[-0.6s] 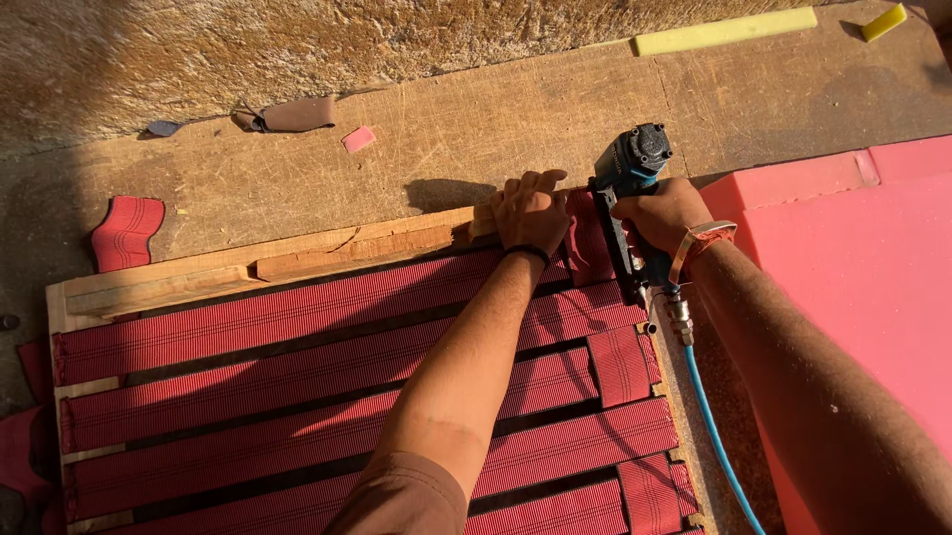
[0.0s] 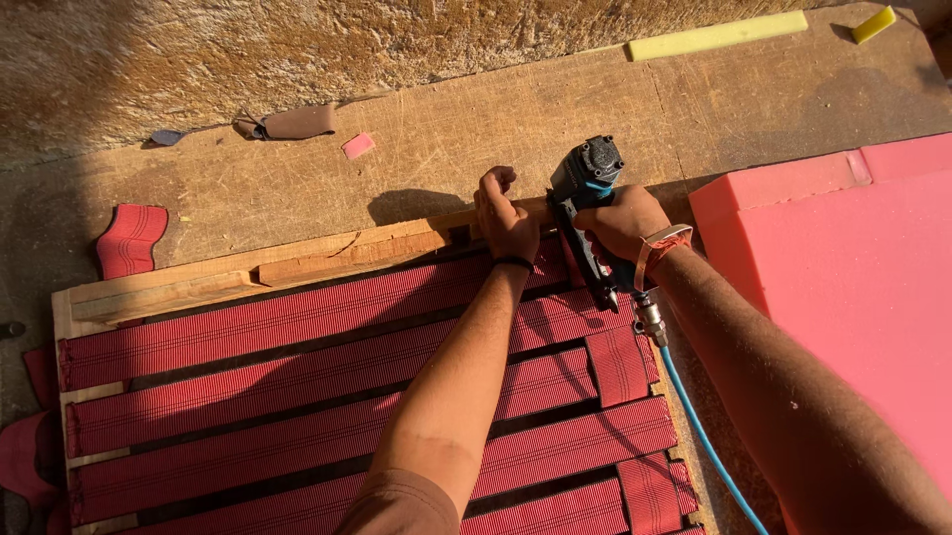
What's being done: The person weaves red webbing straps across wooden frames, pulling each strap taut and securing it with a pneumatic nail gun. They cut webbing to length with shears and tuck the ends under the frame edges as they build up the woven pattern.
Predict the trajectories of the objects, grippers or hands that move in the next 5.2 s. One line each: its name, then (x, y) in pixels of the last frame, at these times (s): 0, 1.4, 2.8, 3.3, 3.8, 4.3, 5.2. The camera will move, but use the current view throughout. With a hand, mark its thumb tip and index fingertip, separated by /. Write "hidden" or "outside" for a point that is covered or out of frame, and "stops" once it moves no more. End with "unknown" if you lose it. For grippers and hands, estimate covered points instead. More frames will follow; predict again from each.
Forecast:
blue pneumatic nail gun: (593, 211) (595, 310) stops
left hand: (511, 210)/(512, 174) (375, 490)/(353, 452) outside (141, 501)/(162, 492) outside outside (550, 445)/(544, 440)
right hand: (580, 222)/(600, 240) (467, 367)/(470, 328) outside outside outside outside/(598, 521) (584, 500)/(588, 489)

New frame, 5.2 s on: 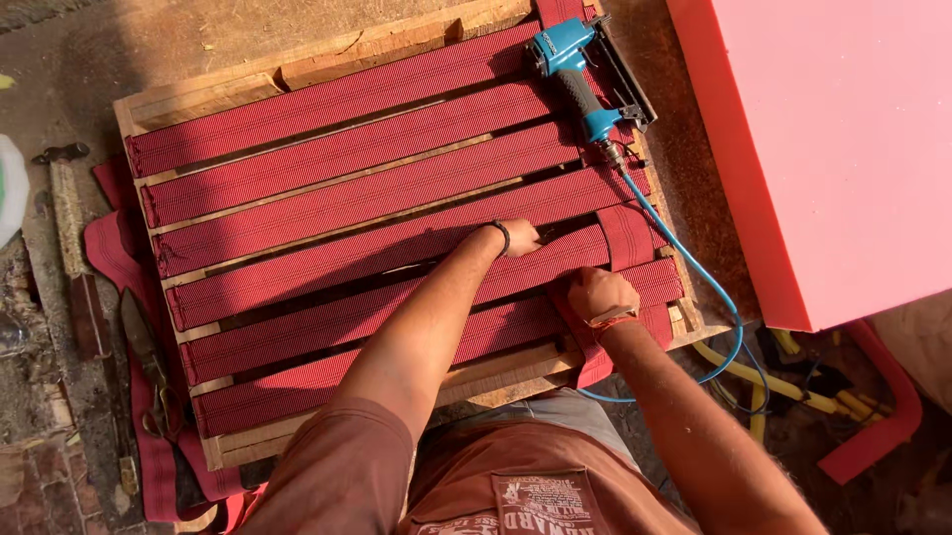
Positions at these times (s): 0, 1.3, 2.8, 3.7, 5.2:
long red webbing strap: (586, 336) (555, 313) (525, 215) (526, 222) (540, 232)
left hand: (547, 250)/(542, 251) (490, 147)/(488, 150) outside (489, 13)/(485, 3) (507, 18)/(502, 13)
right hand: (576, 282)/(580, 280) (517, 217)/(518, 180) (490, 124)/(486, 105) (515, 11)/outside (589, 143)/(614, 87)

